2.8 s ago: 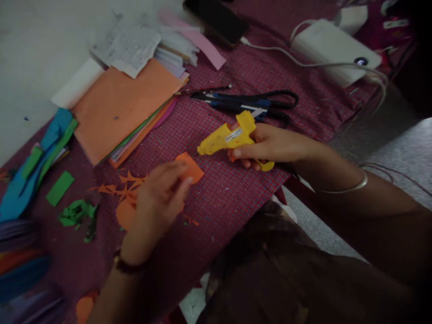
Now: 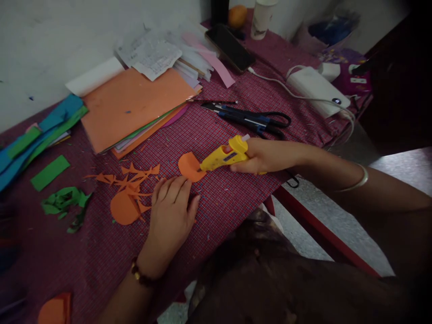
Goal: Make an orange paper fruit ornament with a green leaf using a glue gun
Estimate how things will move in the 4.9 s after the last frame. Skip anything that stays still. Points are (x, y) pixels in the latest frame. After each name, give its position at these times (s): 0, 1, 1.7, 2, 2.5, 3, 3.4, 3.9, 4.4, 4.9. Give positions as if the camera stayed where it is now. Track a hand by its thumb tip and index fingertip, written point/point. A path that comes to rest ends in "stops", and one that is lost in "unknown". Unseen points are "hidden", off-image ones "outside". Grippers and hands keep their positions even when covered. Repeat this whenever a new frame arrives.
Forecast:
yellow glue gun: (226, 154) (235, 136) (233, 137) (230, 141) (230, 148) (229, 149) stops
rounded orange paper cutout: hidden (167, 194) (137, 194) (177, 168) (188, 167) stops
left hand: (196, 195)/(194, 181) (176, 206)/(169, 190) (135, 212)/(135, 205) (169, 184)/(180, 177) (178, 183)/(190, 176) (182, 182)/(192, 176) (185, 183)/(195, 174) (187, 183)/(194, 175) stops
right hand: (228, 170)/(232, 172) (234, 151)/(232, 162) (229, 155)/(230, 162) (227, 159)/(232, 163) (230, 167)/(232, 167) (229, 168)/(230, 168) (230, 168)/(234, 169) (230, 168)/(237, 168) (230, 169)/(232, 169) (229, 169)/(227, 168)

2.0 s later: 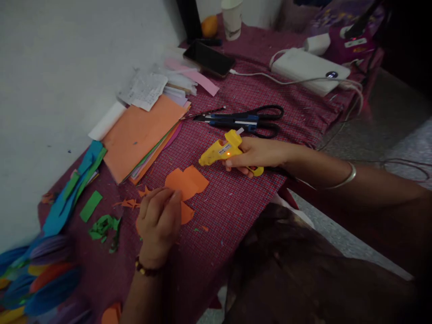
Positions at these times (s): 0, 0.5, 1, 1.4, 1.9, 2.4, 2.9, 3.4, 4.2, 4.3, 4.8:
yellow glue gun: (223, 149) (225, 154) (225, 156) (225, 157) (225, 157) (225, 157) (225, 158) (227, 154) stops
rounded orange paper cutout: (181, 184) (192, 179) (195, 178) (195, 178) (195, 177) (195, 178) (195, 178) (195, 178) (194, 184) stops
rounded orange paper cutout: (186, 213) hidden hidden hidden hidden hidden hidden hidden (182, 211) (184, 211) (153, 207)
left hand: (177, 200)/(183, 193) (186, 197)/(194, 189) (190, 195)/(197, 188) (193, 195)/(199, 186) (195, 195)/(198, 187) (196, 195)/(199, 187) (196, 195)/(199, 188) (196, 194)/(199, 188) (187, 226)/(186, 204) (184, 221)/(187, 200) (152, 209)/(160, 206)
right hand: (224, 166)/(230, 169) (228, 173)/(231, 173) stops

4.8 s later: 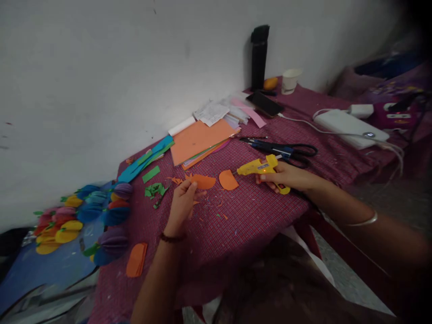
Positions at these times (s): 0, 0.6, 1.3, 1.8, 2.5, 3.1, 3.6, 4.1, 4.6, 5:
yellow glue gun: (260, 167) (225, 166) (224, 172) (221, 175) (251, 164) (256, 174) (253, 169) (254, 169) (260, 161) (261, 162)
rounded orange paper cutout: (202, 182) (206, 186) (205, 193) (203, 190) (212, 195) hidden hidden hidden (224, 177) (226, 179)
rounded orange paper cutout: hidden hidden hidden (210, 197) (217, 206) stops
left hand: (199, 183)/(202, 185) (207, 193)/(203, 188) (198, 190)/(204, 187) (206, 190)/(203, 187) (215, 197)/(218, 195) (221, 192)/(227, 189) (222, 194)/(226, 191) (222, 193)/(224, 194) (216, 186)/(225, 177) (217, 188)/(222, 185)
right hand: (258, 180)/(260, 183) (209, 183)/(218, 180) (210, 182)/(215, 181) (216, 191)/(215, 182) (244, 174)/(252, 178) (251, 185)/(244, 182) (248, 181)/(242, 179) (250, 176)/(253, 180) (254, 167)/(260, 178) (255, 171)/(260, 180)

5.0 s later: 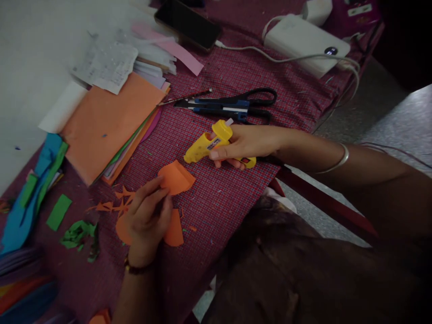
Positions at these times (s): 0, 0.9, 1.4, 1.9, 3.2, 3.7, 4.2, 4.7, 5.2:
yellow glue gun: (211, 141) (193, 140) (194, 145) (196, 146) (195, 148) (195, 150) (197, 147) (192, 150) (197, 142)
left hand: (169, 197)/(171, 193) (167, 204)/(168, 204) (177, 198)/(182, 188) (191, 186)/(190, 184) (188, 185)/(189, 187) (192, 185)/(194, 186) (196, 190)/(198, 183) (197, 197)/(195, 181) (196, 205)/(199, 188)
right hand: (207, 160)/(219, 166) (191, 154)/(188, 159) (192, 159)/(190, 162) (193, 161)/(190, 165) (193, 167)/(188, 167) (193, 168)/(188, 168) (192, 164)/(191, 165) (190, 170)/(184, 168) (194, 157)/(185, 161)

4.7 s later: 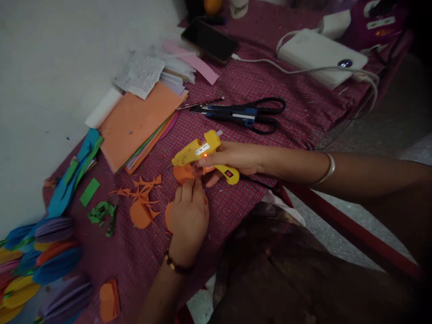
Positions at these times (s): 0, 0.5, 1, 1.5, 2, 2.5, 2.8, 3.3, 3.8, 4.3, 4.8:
yellow glue gun: (200, 149) (205, 143) (204, 148) (206, 146) (206, 139) (206, 146) (204, 173) (209, 134) (206, 140) stops
rounded orange paper cutout: hidden hidden hidden (152, 202) (181, 186) (176, 184) (173, 183) (163, 180) (185, 174) stops
left hand: (201, 193)/(201, 179) (199, 200)/(204, 186) (172, 189)/(179, 172) (134, 173)/(159, 178) (165, 176)/(174, 176) (142, 188)/(150, 190) (182, 193)/(167, 193) (163, 186)/(160, 180) (184, 182)/(180, 172) (186, 184)/(180, 172) (185, 180)/(180, 169)
right hand: (196, 166)/(192, 164) (201, 156)/(193, 158) (200, 161)/(194, 163) (202, 155)/(194, 162) (205, 145)/(196, 155) (207, 158)/(198, 164) (211, 196)/(191, 186) (205, 145)/(196, 149) (201, 151)/(193, 155) stops

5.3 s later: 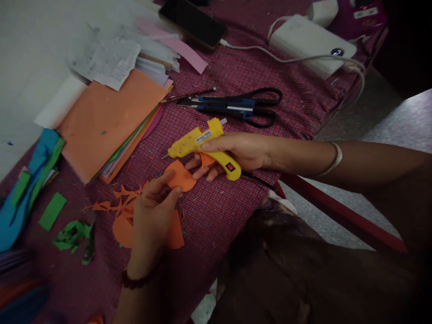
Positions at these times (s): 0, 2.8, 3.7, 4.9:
yellow glue gun: (200, 140) (197, 147) (203, 140) (205, 162)
rounded orange paper cutout: (174, 230) (174, 230) (172, 229) (203, 215)
left hand: (185, 187)/(174, 172) (159, 192)/(162, 182) (180, 232)/(165, 204) (205, 214)/(204, 216)
right hand: (196, 150)/(190, 159) (197, 162)/(188, 168) (197, 151)/(198, 163) (203, 182)/(202, 179)

